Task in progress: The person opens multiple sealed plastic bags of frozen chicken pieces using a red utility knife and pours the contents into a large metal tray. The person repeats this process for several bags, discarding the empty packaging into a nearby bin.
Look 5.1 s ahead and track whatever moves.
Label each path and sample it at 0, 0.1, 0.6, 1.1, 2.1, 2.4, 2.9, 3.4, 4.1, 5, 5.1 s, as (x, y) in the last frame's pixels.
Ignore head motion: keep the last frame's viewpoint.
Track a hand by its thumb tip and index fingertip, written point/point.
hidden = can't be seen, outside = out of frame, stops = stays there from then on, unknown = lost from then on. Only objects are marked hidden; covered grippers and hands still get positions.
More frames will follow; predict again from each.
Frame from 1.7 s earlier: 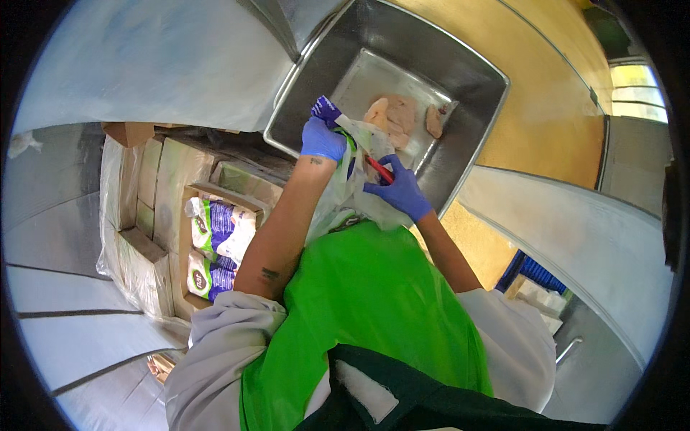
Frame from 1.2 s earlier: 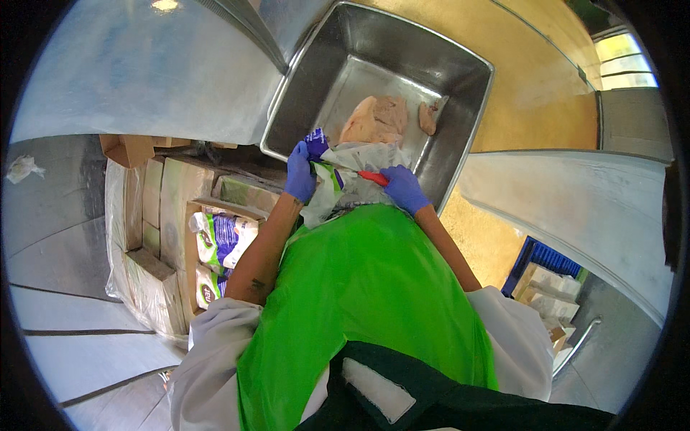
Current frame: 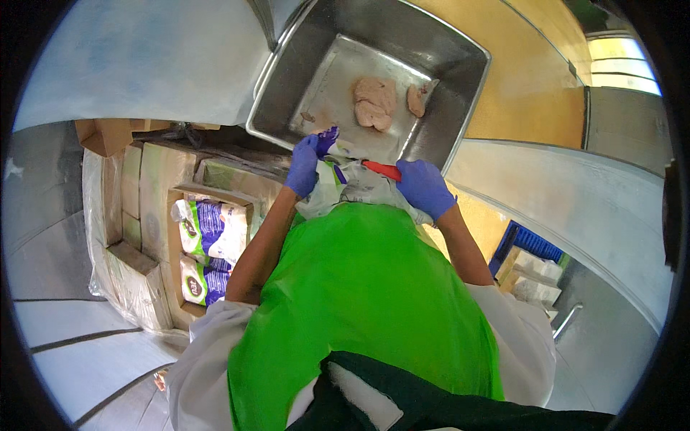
red utility knife: (383, 170) (376, 167) (349, 151) (252, 260) (200, 229) (200, 235) (225, 225) (258, 213) (273, 197) (232, 232) (231, 231)
bunch of empty plastic bags: (354, 183) (345, 183) (320, 172) (212, 263) (203, 341) (254, 313) (254, 316) (237, 302) (230, 302) (226, 312) (228, 313)
printed plastic chicken bag: (212, 228) (212, 228) (212, 228) (217, 232) (226, 237) (226, 235) (228, 233) (222, 239) (224, 238) (219, 247) (220, 247)
left hand: (320, 139)/(331, 138) (307, 139)/(311, 141) (279, 121)/(285, 131) (190, 282)/(202, 288) (206, 313)/(196, 307) (248, 247)/(238, 250) (244, 250)/(241, 251) (243, 244)/(225, 234) (237, 246)/(234, 241) (225, 256)/(221, 247) (227, 257)/(221, 248)
right hand: (398, 174)/(403, 176) (392, 173)/(396, 171) (366, 147)/(371, 145) (260, 262)/(255, 253) (208, 226)/(206, 220) (211, 235)/(207, 227) (225, 232)/(224, 223) (267, 209)/(263, 201) (282, 185)/(279, 181) (222, 216)/(222, 220) (221, 213)/(221, 218)

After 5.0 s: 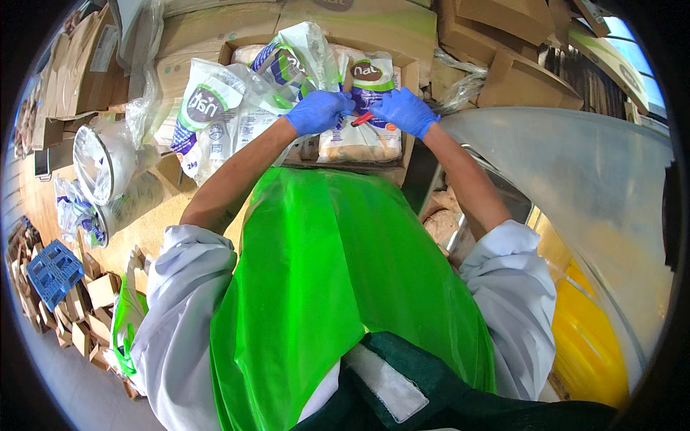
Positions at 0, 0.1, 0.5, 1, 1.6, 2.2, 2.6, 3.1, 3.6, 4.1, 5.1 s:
red utility knife: (363, 119) (363, 116) (488, 82) (342, 159) (348, 164) (350, 192) (420, 143) (398, 197) (533, 295) (516, 328) (545, 372)
bunch of empty plastic bags: (243, 108) (243, 111) (239, 121) (248, 123) (260, 129) (273, 146) (285, 145) (284, 174) (418, 205) (450, 250) (422, 246)
printed plastic chicken bag: (361, 113) (362, 114) (352, 126) (361, 121) (364, 132) (363, 127) (370, 119) (366, 148) (490, 260) (484, 296) (500, 320)
left hand: (342, 115)/(353, 109) (342, 117)/(353, 110) (332, 117)/(336, 113) (347, 114)/(346, 104) (349, 94)/(348, 96) (358, 63)/(359, 76) (342, 60)/(343, 70) (330, 60)/(327, 76) (496, 211)/(489, 213) (511, 250)/(505, 247) (460, 258)/(455, 259)
right hand: (386, 111)/(380, 109) (388, 110)/(381, 108) (490, 96)/(491, 89) (343, 168)/(349, 164) (348, 186)/(355, 178) (351, 214)/(359, 203) (401, 149)/(407, 134) (394, 190)/(394, 189) (524, 290)/(517, 293) (515, 325)/(512, 324) (540, 360)/(547, 350)

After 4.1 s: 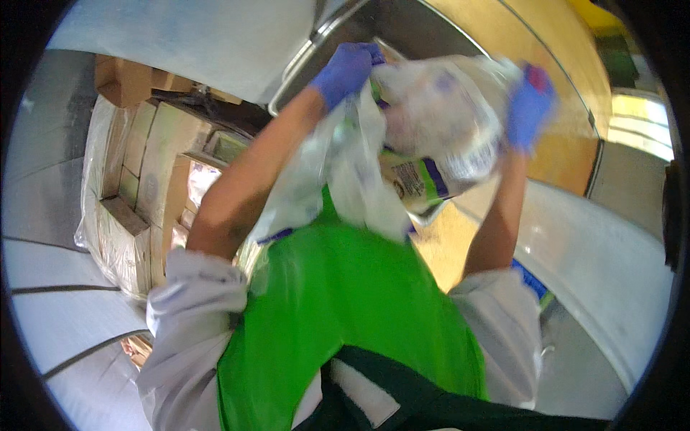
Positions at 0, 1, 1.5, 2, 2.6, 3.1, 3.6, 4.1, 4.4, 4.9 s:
red utility knife: (536, 78) (633, 92) (523, 91) (451, 123) (459, 108) (438, 117) (394, 97) (377, 124) (409, 101) (463, 57)
bunch of empty plastic bags: (334, 172) (343, 187) (318, 182) (261, 150) (254, 132) (255, 149) (256, 153) (272, 157) (281, 173) (274, 175)
printed plastic chicken bag: (442, 124) (483, 119) (428, 129) (372, 127) (372, 133) (368, 119) (352, 110) (389, 138) (401, 128) (474, 88)
left hand: (373, 63)/(372, 70) (382, 137)/(391, 136) (375, 126)/(380, 124) (338, 139)/(332, 123) (330, 150)/(318, 120) (337, 135)/(320, 120) (342, 131)/(324, 122) (363, 152)/(344, 145) (372, 158)/(356, 160) (354, 154)/(345, 158)
right hand: (528, 78)/(524, 82) (601, 82)/(584, 51) (506, 93)/(503, 109) (445, 133)/(431, 128) (434, 111)/(430, 101) (429, 117)/(427, 113) (378, 102)/(378, 102) (372, 122)/(372, 118) (419, 101)/(417, 105) (476, 53)/(481, 54)

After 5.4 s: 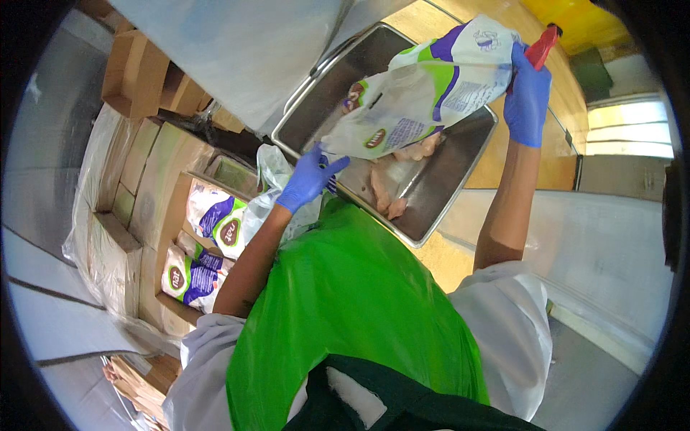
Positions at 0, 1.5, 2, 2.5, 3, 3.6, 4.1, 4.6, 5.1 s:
red utility knife: (541, 47) (193, 252) (200, 261) (227, 261) (201, 275) (174, 288) (175, 280) (222, 276) (230, 272)
bunch of empty plastic bags: (275, 199) outside (189, 415) (230, 392) (224, 403) (213, 405) stops
left hand: (340, 162)/(330, 155) outside (205, 418)/(207, 422) (231, 382)/(231, 382) (234, 398)/(237, 401) (214, 298)/(193, 301) (218, 291)/(198, 295) (204, 298)/(189, 293) (219, 294)/(215, 289)
right hand: (513, 43)/(507, 50) (193, 262)/(194, 251) (202, 272)/(206, 260) (229, 270)/(238, 263) (205, 278)/(209, 271) (181, 284)/(179, 280) (185, 280)/(186, 276) (230, 277)/(229, 268) (231, 277)/(239, 269)

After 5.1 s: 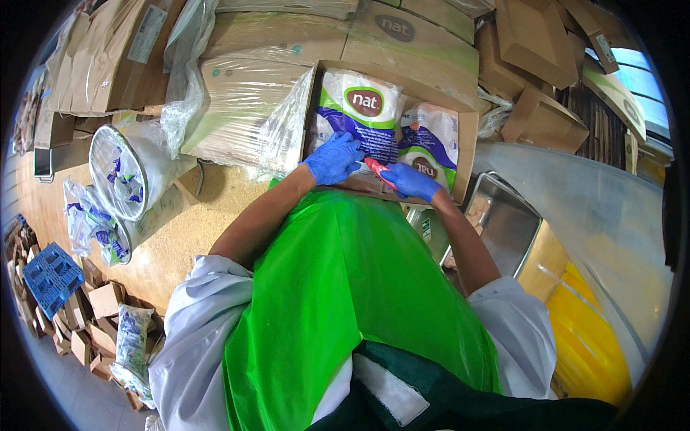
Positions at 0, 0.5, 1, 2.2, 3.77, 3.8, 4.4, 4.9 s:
red utility knife: (378, 170) (403, 200) (419, 143) (340, 65) (419, 205) (421, 205) (403, 237) (409, 156)
printed plastic chicken bag: (358, 127) (357, 131) (354, 131) (363, 127) (396, 130) (399, 130) (430, 142) (390, 139)
left hand: (355, 165)/(359, 157) (356, 157)/(358, 155) (344, 154)/(344, 147) (356, 146)/(363, 140) (401, 114)/(406, 109) (404, 112)/(410, 108) (430, 85)/(433, 85) (372, 107)/(373, 112)
right hand: (381, 178)/(382, 180) (409, 208)/(412, 206) (431, 152)/(429, 142) (357, 51)/(357, 49) (411, 205)/(416, 230) (412, 204)/(417, 230) (400, 233)/(398, 256) (404, 160)/(404, 145)

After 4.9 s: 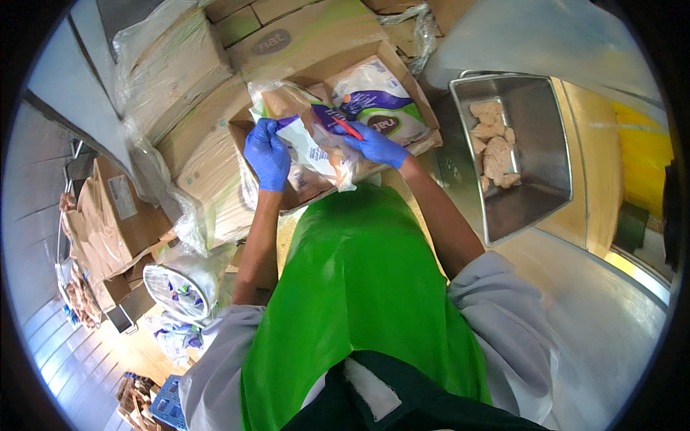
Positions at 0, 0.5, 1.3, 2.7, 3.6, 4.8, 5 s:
red utility knife: (348, 129) (364, 155) (605, 162) (622, 197) hidden (371, 113) (384, 143)
printed plastic chicken bag: (307, 135) (324, 170) (545, 134) (590, 185) (585, 185) (184, 288) (189, 285)
left hand: (272, 127)/(277, 129) (282, 156)/(287, 157) (517, 89)/(514, 88) (495, 170)/(497, 177) (537, 173)/(535, 180) (192, 293)/(182, 301) (208, 278)/(201, 278)
right hand: (344, 137)/(339, 124) (351, 163)/(352, 156) (594, 157)/(591, 166) (621, 193)/(619, 187) (631, 201)/(633, 196) (363, 125)/(365, 122) (371, 134)/(373, 136)

